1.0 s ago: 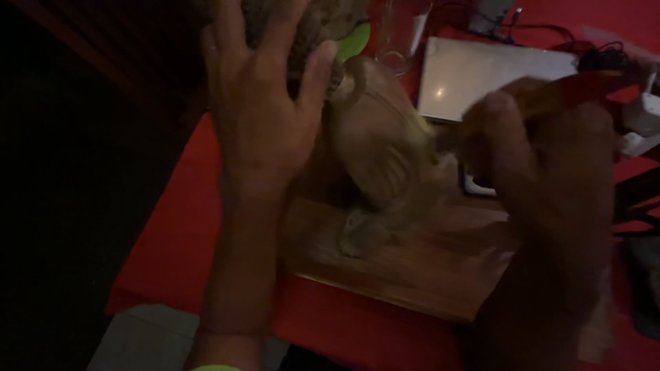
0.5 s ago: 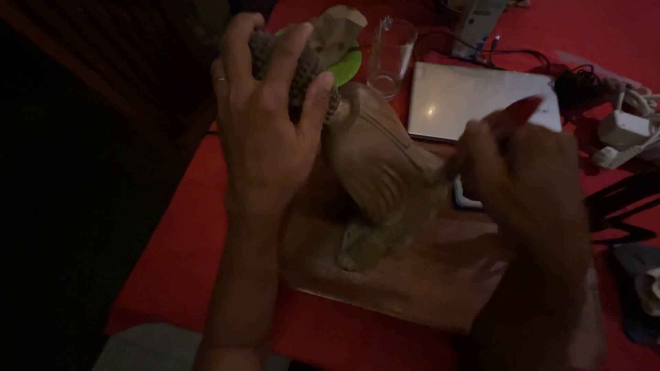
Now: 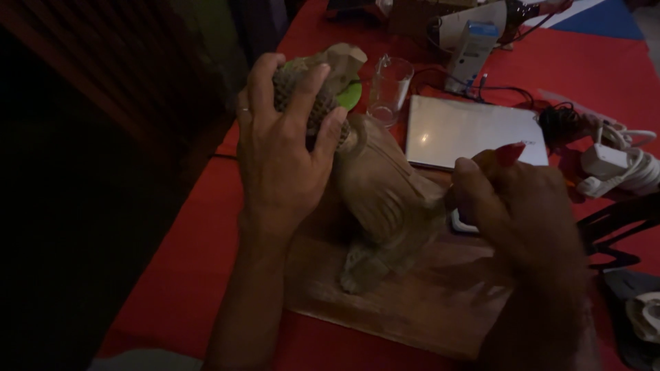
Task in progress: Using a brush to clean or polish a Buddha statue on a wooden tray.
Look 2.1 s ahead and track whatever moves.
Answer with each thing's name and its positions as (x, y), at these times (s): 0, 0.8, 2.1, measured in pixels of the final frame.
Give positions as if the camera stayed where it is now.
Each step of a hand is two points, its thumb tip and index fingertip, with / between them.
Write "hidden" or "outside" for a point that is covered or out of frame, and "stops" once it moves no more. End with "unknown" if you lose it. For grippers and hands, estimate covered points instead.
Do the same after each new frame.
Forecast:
right hand: (470, 157)/(461, 182) (479, 151)/(439, 174) (459, 163)/(446, 178)

